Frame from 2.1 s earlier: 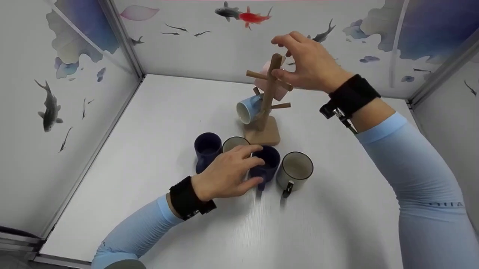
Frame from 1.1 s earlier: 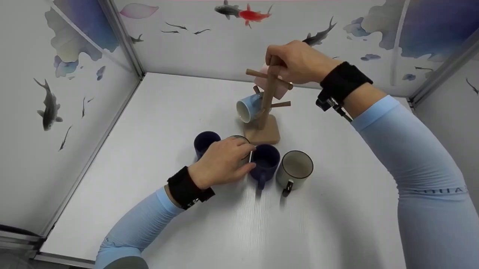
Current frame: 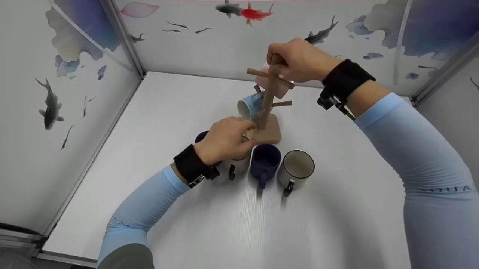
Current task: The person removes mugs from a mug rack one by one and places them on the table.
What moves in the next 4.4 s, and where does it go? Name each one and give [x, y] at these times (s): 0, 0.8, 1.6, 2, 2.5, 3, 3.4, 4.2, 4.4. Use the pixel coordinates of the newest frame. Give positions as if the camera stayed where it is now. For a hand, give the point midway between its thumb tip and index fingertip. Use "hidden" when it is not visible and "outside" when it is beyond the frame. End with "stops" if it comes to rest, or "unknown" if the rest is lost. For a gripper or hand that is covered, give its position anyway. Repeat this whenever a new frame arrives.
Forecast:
pink mug: [274, 81] [274, 81] [294, 90] [295, 92] [288, 97] [286, 96] [285, 97] [284, 99] [282, 101]
light blue mug: [250, 106] [250, 106] [271, 108] [274, 107] [278, 117] [277, 119] [278, 118] [281, 120] [281, 121]
left hand: [258, 137] [263, 119] [259, 111] [259, 101] [257, 94] stops

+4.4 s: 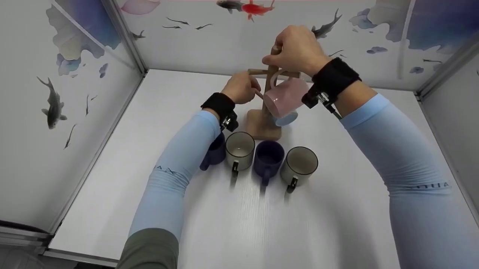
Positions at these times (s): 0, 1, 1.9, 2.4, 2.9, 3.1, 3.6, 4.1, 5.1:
pink mug: [285, 97] [286, 96] [289, 93] [295, 92] [304, 90] [307, 91] [315, 96] [309, 105] [291, 107]
left hand: [262, 93] [252, 86] [246, 110] [248, 114] [251, 114] [252, 114] [253, 115] [258, 116] [269, 119]
right hand: [273, 62] [309, 82] [287, 85] [293, 85] [303, 83] [307, 84] [312, 88] [309, 95] [290, 105]

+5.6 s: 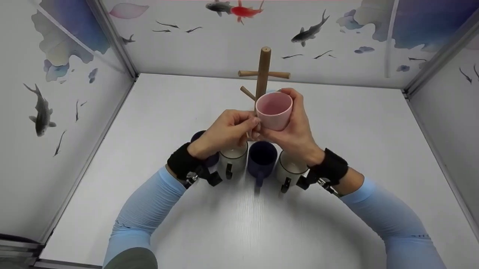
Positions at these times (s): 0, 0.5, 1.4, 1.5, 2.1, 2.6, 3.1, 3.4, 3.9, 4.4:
pink mug: [273, 112] [268, 118] [251, 118] [246, 116] [218, 109] [196, 107] [177, 111] [170, 115] [166, 127] [170, 136]
left hand: [261, 129] [259, 138] [243, 136] [238, 135] [212, 129] [193, 126] [175, 129] [169, 133] [168, 144] [171, 153]
right hand: [272, 111] [267, 117] [270, 114] [272, 113] [279, 120] [284, 125] [292, 128] [296, 129] stops

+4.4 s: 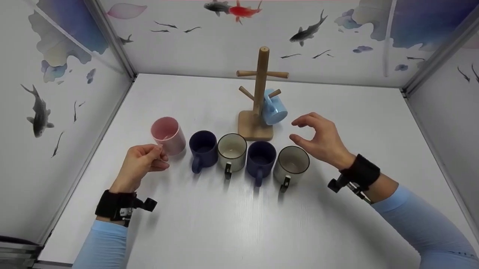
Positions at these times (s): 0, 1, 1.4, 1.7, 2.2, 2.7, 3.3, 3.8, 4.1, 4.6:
pink mug: [168, 137] [173, 145] [174, 145] [174, 145] [174, 146] [175, 139] stops
left hand: [170, 153] [175, 162] [178, 162] [178, 163] [178, 162] [172, 156] [168, 148] [177, 146] [187, 144] [203, 150]
right hand: [295, 132] [294, 133] [294, 131] [294, 131] [292, 129] [296, 125] [296, 118] [293, 111] [291, 107] [285, 101]

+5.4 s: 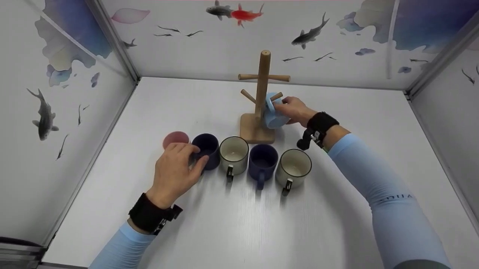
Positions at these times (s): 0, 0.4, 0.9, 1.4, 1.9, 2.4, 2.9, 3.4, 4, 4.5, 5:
light blue mug: [275, 111] [276, 111] [277, 112] [276, 113] [276, 113] [278, 113] [281, 109] [284, 108] [289, 106] [295, 105] [295, 106]
left hand: [207, 156] [206, 156] [205, 156] [200, 156] [198, 156] [199, 155] [199, 155] [200, 156] [204, 156] [211, 153] [219, 148]
right hand: [279, 105] [276, 105] [273, 105] [272, 106] [274, 105] [276, 106] [280, 103] [281, 101] [289, 99] [297, 97] [298, 99]

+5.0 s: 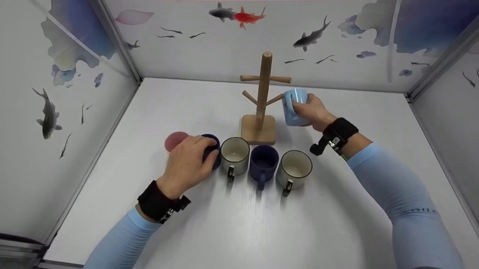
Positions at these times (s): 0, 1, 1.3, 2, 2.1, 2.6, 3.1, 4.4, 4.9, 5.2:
light blue mug: [296, 108] [298, 108] [300, 109] [295, 112] [295, 112] [289, 114] [284, 115] [280, 116] stops
left hand: [220, 149] [231, 137] [237, 133] [257, 126] [260, 125] [274, 125] [279, 124] [280, 137] stops
right hand: [299, 100] [303, 102] [304, 102] [299, 104] [298, 104] [293, 107] [287, 109] [280, 117] stops

